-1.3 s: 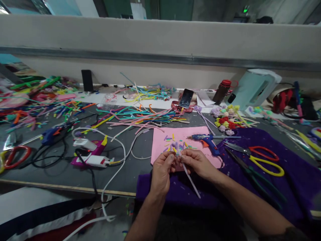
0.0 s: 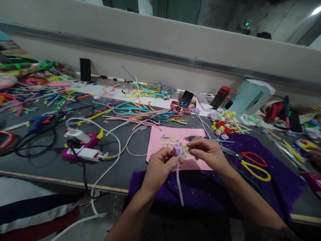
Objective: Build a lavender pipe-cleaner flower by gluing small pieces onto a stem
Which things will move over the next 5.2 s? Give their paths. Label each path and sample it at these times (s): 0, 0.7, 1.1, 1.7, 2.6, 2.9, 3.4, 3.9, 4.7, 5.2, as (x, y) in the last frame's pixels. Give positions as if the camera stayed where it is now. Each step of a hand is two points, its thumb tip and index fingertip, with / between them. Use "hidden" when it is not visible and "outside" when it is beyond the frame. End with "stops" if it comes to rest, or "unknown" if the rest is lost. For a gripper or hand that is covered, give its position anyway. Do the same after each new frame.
lavender pipe-cleaner flower with stem: (178, 163) (187, 161) (187, 162) (173, 158) (176, 156) (176, 157) (175, 158) (176, 159) (182, 163) (182, 164)
left hand: (180, 157)/(178, 159) (189, 164)/(187, 166) (187, 165)/(186, 168) (178, 153)/(176, 152) (174, 153)/(175, 150) (173, 153)/(174, 150) (173, 155)/(173, 152) (175, 156)/(175, 154) (182, 158)/(181, 159) (183, 157)/(181, 162)
right hand: (191, 153)/(188, 148) (197, 160)/(193, 159) (195, 160)/(192, 161) (185, 158)/(184, 157) (177, 157)/(178, 163) (177, 158)/(178, 164) (177, 160)/(176, 164) (178, 158)/(177, 163) (184, 149)/(184, 152) (184, 151)/(185, 155)

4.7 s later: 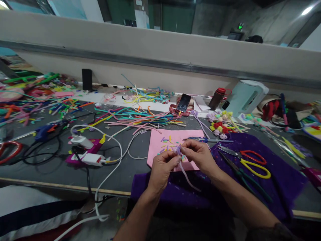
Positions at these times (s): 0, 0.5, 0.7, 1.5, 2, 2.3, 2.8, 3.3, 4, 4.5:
lavender pipe-cleaner flower with stem: (181, 163) (181, 164) (180, 164) (180, 164) (177, 162) (175, 158) stops
left hand: (181, 158)/(180, 160) (182, 157)/(180, 162) (181, 157)/(179, 163) (180, 157)/(179, 163) (176, 154)/(177, 157) (172, 153)/(174, 156) (175, 155)/(174, 153) (174, 155)/(173, 157) (179, 161)/(175, 155) (174, 153)/(173, 155)
right hand: (182, 149)/(183, 152) (183, 151)/(184, 155) (183, 153)/(183, 156) (182, 153)/(183, 156) (190, 150)/(186, 151) (177, 161)/(176, 166) (179, 160)/(181, 167) (178, 161)/(180, 167) (180, 162)/(180, 165) (178, 161)/(179, 163)

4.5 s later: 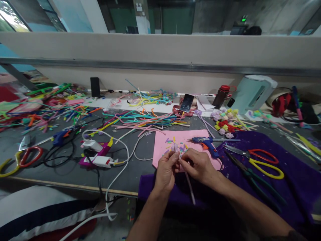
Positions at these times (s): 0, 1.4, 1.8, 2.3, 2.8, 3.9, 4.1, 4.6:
lavender pipe-cleaner flower with stem: (180, 159) (179, 159) (179, 159) (179, 158) (192, 162) (185, 163) (183, 164) (181, 166)
left hand: (178, 153)/(177, 155) (176, 154)/(179, 154) (177, 154)/(178, 153) (176, 156)/(178, 153) (180, 158)/(184, 163) (180, 155)/(181, 153) (179, 156)/(180, 155) (177, 157)/(179, 155)
right hand: (182, 161)/(183, 163) (183, 163)/(184, 166) (184, 164)/(184, 166) (182, 162)/(182, 167) (188, 153)/(188, 159) (185, 159)/(184, 167) (184, 161)/(184, 169) (183, 165)/(184, 168)

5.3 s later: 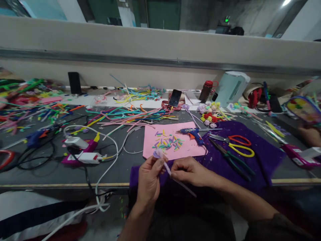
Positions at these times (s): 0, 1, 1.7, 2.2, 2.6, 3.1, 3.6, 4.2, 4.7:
lavender pipe-cleaner flower with stem: (166, 166) (167, 165) (172, 181) (173, 184) (174, 186) (184, 176) (180, 175) (180, 174) (175, 176)
scissors with red and yellow handles: (229, 141) (229, 141) (229, 141) (229, 141) (229, 141) (229, 141) (231, 139) (240, 133) (230, 171)
left hand: (163, 159)/(163, 158) (165, 157)/(166, 158) (172, 171)/(173, 173) (172, 175)/(174, 175) (177, 183)/(178, 182) (183, 180)/(184, 180) (185, 170)/(183, 169) (183, 171)/(182, 171) (178, 169)/(177, 169)
right hand: (174, 175)/(175, 180) (200, 145)/(198, 141) (192, 168)/(199, 176) (189, 167)/(192, 171) (189, 174)/(190, 175) (202, 176)/(199, 177) (247, 146)/(242, 141) (249, 139)/(248, 133) (219, 183)/(218, 164)

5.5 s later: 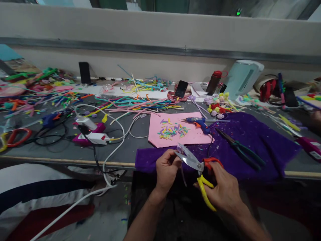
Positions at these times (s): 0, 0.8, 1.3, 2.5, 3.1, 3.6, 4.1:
lavender pipe-cleaner flower with stem: (181, 166) (182, 166) (183, 165) (182, 161) (171, 156) stops
scissors with red and yellow handles: (201, 170) (198, 171) (198, 170) (205, 168) (196, 174) (193, 173) (193, 172)
left hand: (181, 158)/(180, 157) (181, 157)/(179, 156) (183, 158)/(182, 159) (182, 156)/(181, 157) (174, 156)/(173, 154) stops
right hand: (203, 181)/(205, 164) (198, 183)/(204, 168) (200, 180)/(204, 166) (204, 181)/(207, 168) (195, 190)/(198, 173) (193, 186)/(197, 171) (198, 184)/(198, 171)

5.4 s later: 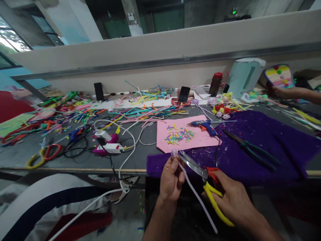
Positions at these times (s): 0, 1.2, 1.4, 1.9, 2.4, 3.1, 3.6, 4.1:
lavender pipe-cleaner flower with stem: (182, 167) (183, 169) (183, 169) (188, 167) (189, 166) (181, 166) stops
scissors with red and yellow handles: (206, 176) (204, 176) (205, 176) (207, 158) (196, 155) (207, 167) (201, 175) (204, 173)
left hand: (177, 160)/(179, 159) (180, 161)/(181, 161) (180, 161)/(181, 161) (184, 159)/(185, 160) (186, 160)/(186, 156) (177, 158)/(178, 158) stops
right hand: (207, 192)/(207, 175) (209, 190)/(206, 175) (209, 191)/(206, 178) (197, 177)/(199, 172) (189, 168)/(191, 161) (206, 185)/(206, 172) (204, 189)/(204, 175) (206, 188)/(206, 174)

